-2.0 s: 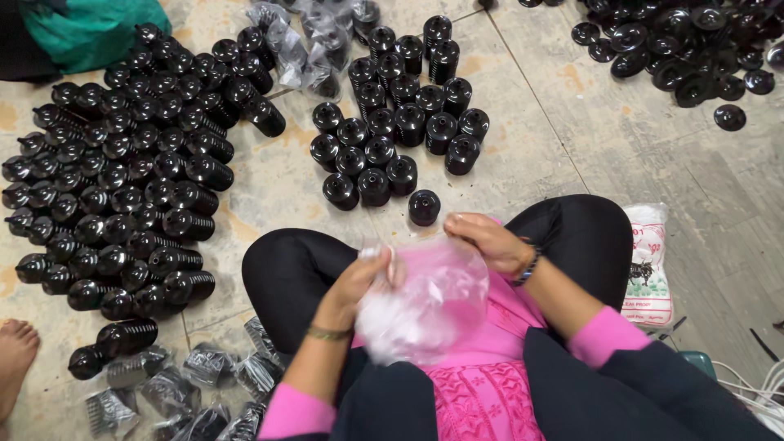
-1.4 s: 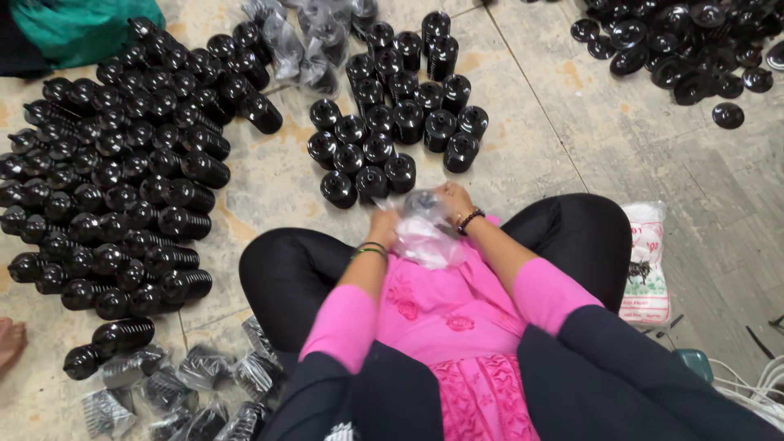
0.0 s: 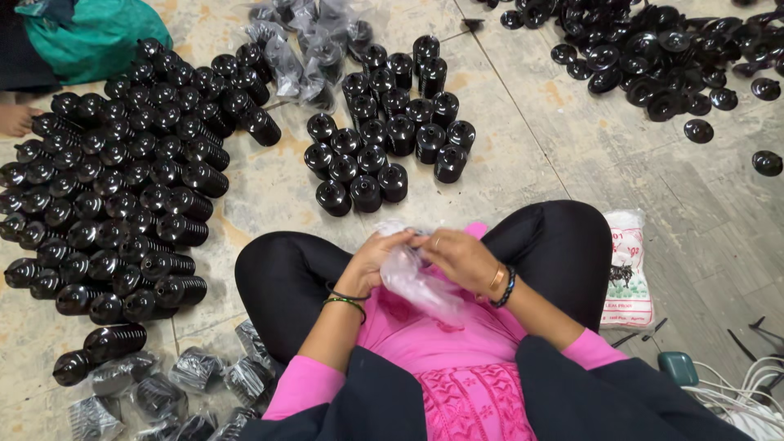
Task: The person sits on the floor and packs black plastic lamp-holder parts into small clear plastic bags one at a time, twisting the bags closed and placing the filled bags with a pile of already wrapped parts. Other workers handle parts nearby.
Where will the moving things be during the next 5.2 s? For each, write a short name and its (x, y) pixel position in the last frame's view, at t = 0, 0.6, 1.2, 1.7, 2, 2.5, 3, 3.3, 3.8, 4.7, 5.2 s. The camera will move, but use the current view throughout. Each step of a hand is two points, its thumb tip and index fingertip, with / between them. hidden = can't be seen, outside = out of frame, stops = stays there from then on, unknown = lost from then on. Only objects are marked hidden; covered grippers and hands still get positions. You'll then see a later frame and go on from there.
black ribbed stack of lamp-holder parts: (419, 249) (421, 259) (415, 267) (420, 255) (420, 242) (418, 245) (413, 235) (415, 237) (422, 231) (405, 225) (327, 281)
small clear plastic bag: (415, 254) (415, 259) (411, 264) (415, 253) (419, 242) (416, 245) (410, 237) (412, 238) (419, 232) (403, 227) (324, 281)
bunch of clear plastic bags: (419, 284) (409, 281) (403, 290) (408, 289) (414, 289) (411, 273) (389, 294) (385, 292) (394, 291) (391, 294) (312, 337)
left hand: (408, 232)/(417, 232) (416, 237)/(410, 235) (414, 244)/(411, 243) (412, 235)/(413, 233) (405, 229)/(407, 228) (405, 231)/(399, 229) (411, 232)/(414, 231) (417, 235)/(401, 233) (409, 230)/(405, 234) (402, 234)/(403, 236) (301, 288)/(290, 278)
right hand: (429, 254)/(429, 251) (423, 245)/(419, 235) (426, 252)/(423, 251) (425, 239)/(424, 232) (431, 233)/(431, 219) (431, 226)/(436, 229) (422, 248)/(426, 244) (424, 236)/(423, 231) (423, 245)/(423, 239) (413, 244)/(416, 238) (393, 246)/(393, 244)

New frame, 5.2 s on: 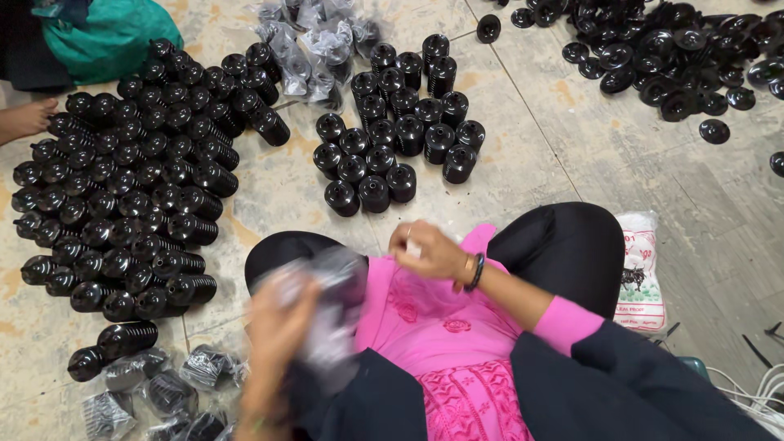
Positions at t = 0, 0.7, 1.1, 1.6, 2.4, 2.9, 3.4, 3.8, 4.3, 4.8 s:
black ribbed stack of lamp-holder parts: (336, 282) (183, 372) stops
black ribbed stack of lamp-holder parts: (458, 164) (438, 197) (438, 199) (429, 198) (429, 198) (429, 198) (431, 205) (429, 209) (425, 222) (437, 233)
small clear plastic bag: (333, 282) (183, 371) stops
small clear plastic bag: hidden hidden hidden hidden (401, 249) (419, 284) (428, 215) (427, 219) (424, 225) (433, 240)
bunch of clear plastic bags: (321, 337) (519, 356) (475, 322) (421, 319) (391, 285) (348, 336) (420, 243) (421, 262) (375, 293) (421, 272)
left hand: (310, 288)/(299, 279) outside/(556, 434) outside/(556, 421) (443, 274)/(463, 269) (396, 212)/(401, 214) (396, 280)/(398, 283) (415, 189)/(418, 194) (409, 199)/(410, 203) (404, 238)/(395, 230) (425, 232)/(431, 232)
right hand: (402, 247)/(402, 245) (435, 199)/(452, 179) (435, 201)/(452, 182) (432, 194)/(442, 171) (423, 200)/(420, 203) (453, 262)/(446, 268) (428, 195)/(434, 194) (431, 204)/(429, 203) (457, 214)/(466, 218) (437, 226)/(441, 225)

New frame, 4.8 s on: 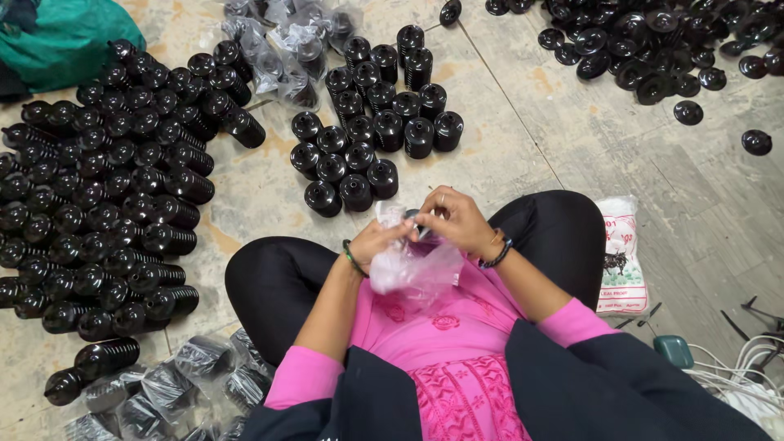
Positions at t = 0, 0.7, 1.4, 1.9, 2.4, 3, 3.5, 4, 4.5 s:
black ribbed stack of lamp-holder parts: (420, 230) (411, 230) (418, 239) (414, 237) (412, 240) (415, 244) (414, 241) (412, 235) (400, 220)
small clear plastic bag: (418, 236) (409, 236) (417, 244) (413, 241) (411, 243) (414, 246) (409, 241) (410, 238) (403, 223)
bunch of clear plastic bags: (408, 269) (408, 272) (410, 256) (401, 250) (397, 251) (401, 254) (399, 264) (412, 274) (414, 259)
left hand: (409, 228)/(415, 229) (402, 228)/(396, 224) (409, 222)/(398, 222) (399, 223)/(393, 222) (396, 220)/(394, 222) (404, 225)/(400, 228) (404, 231)/(398, 228) (404, 235)/(398, 228) (396, 221)/(398, 215)
right hand: (421, 223)/(424, 221) (417, 233)/(421, 227) (416, 227)/(418, 219) (411, 227)/(415, 222) (404, 232)/(408, 229) (410, 226)/(417, 220) (412, 235)/(416, 233) (413, 232)/(418, 227) (417, 224)/(419, 210)

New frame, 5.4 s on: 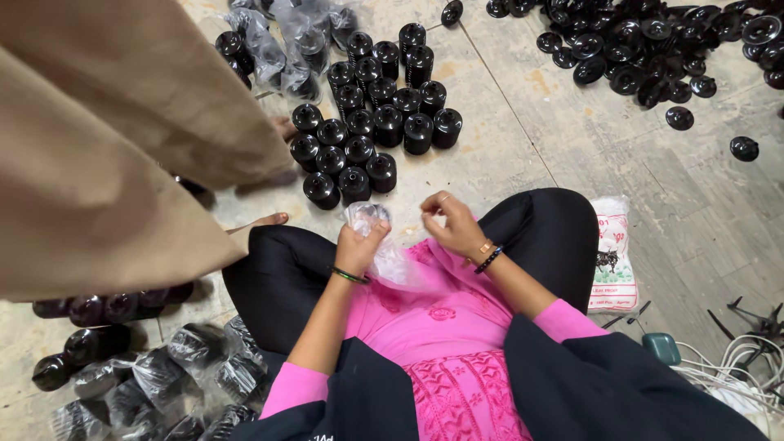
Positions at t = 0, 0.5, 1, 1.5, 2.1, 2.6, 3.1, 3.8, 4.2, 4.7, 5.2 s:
black ribbed stack of lamp-holder parts: (372, 222) (402, 241) (401, 235) (405, 237) (403, 235) (427, 250) (422, 252) (416, 257) (407, 237) (402, 229) (424, 256)
small clear plastic bag: (371, 224) (398, 241) (400, 237) (405, 236) (403, 235) (420, 245) (417, 248) (410, 253) (405, 237) (402, 232) (419, 251)
bunch of clear plastic bags: (394, 265) (395, 282) (392, 283) (382, 275) (387, 286) (384, 313) (387, 303) (369, 268) (387, 283) (366, 287) (391, 298)
left hand: (384, 224)/(383, 227) (382, 228)/(374, 231) (378, 229)/(369, 230) (373, 231)/(380, 239) (367, 226)/(379, 233) (415, 246)/(417, 232) (406, 237)/(399, 237) (402, 250)/(401, 239) (396, 234)/(401, 235) (378, 230)/(379, 246) (418, 244)/(415, 234)
right hand: (422, 218)/(426, 210) (400, 248)/(410, 239) (423, 243)/(416, 245) (431, 230)/(426, 228) (440, 244)/(436, 239) (422, 226)/(420, 221) (414, 242)/(412, 235) (414, 243)/(415, 242) (409, 245)/(405, 226) (418, 229)/(425, 228) (422, 233)/(425, 231)

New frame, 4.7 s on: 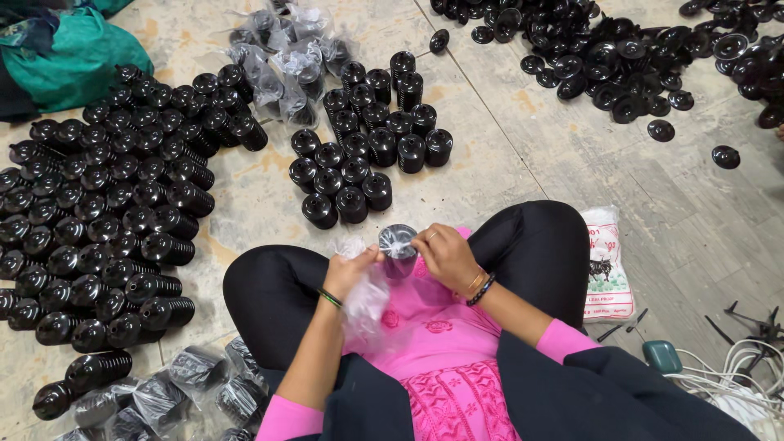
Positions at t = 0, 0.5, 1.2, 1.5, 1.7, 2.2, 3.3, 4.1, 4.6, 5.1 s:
black ribbed stack of lamp-holder parts: (398, 245) (420, 270) (399, 248) (412, 265) (408, 270) (408, 257) hidden (182, 431) stops
black ribbed stack of lamp-holder parts: (437, 148) (437, 148) (437, 148) (437, 148) (437, 148) (437, 148) (431, 171) (399, 212) stops
small clear plastic bag: (398, 247) (415, 265) (398, 253) (406, 262) (405, 267) (406, 256) hidden (182, 430) stops
bunch of clear plastic bags: (365, 304) (389, 313) (349, 278) (381, 302) (368, 303) (372, 308) (284, 351) (381, 260) (375, 280) (374, 284)
left hand: (375, 247)/(376, 262) (414, 259)/(411, 249) (399, 253)/(396, 249) (400, 246)/(397, 248) (402, 249)/(395, 250) (394, 240)/(397, 242) (272, 302)/(284, 302) (405, 221)/(378, 201) (408, 240)/(381, 208) (408, 242)/(382, 208)
right hand: (413, 244)/(420, 242) (417, 248)/(420, 246) (413, 253)/(411, 249) (414, 257)/(412, 250) (414, 256)/(411, 253) (410, 244)/(408, 237) (425, 184)/(431, 160) (414, 200)/(406, 205) (424, 206)/(418, 207) (419, 215)/(416, 206)

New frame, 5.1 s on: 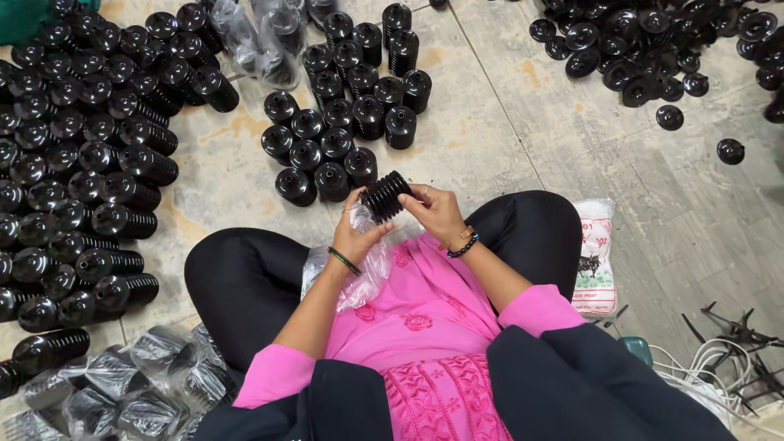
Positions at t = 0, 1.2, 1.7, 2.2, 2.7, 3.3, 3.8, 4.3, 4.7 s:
black ribbed stack of lamp-holder parts: (386, 197) (382, 200) (377, 201) (377, 201) (377, 201) (377, 201) (384, 191) (378, 196) (385, 255)
small clear plastic bag: hidden hidden hidden (371, 261) (360, 263) (389, 249) (381, 198) (384, 207) (379, 251)
bunch of clear plastic bags: (353, 269) (336, 251) (351, 270) (364, 294) (342, 304) (330, 295) (371, 265) (333, 288) (356, 272)
left hand: (391, 227)/(365, 188) (388, 224)/(364, 187) (334, 195)/(342, 185) (358, 217)/(356, 213) (362, 218)/(365, 232) (355, 217)/(359, 225) (361, 180)/(364, 189) (361, 226)/(354, 224) (380, 223)/(391, 233)
right hand: (405, 199)/(402, 188) (391, 192)/(393, 192) (364, 223)/(359, 201) (381, 216)/(377, 214) (388, 209)/(388, 219) (402, 202)/(409, 207) (395, 188)/(390, 181) (423, 204)/(427, 208) (398, 256)/(398, 250)

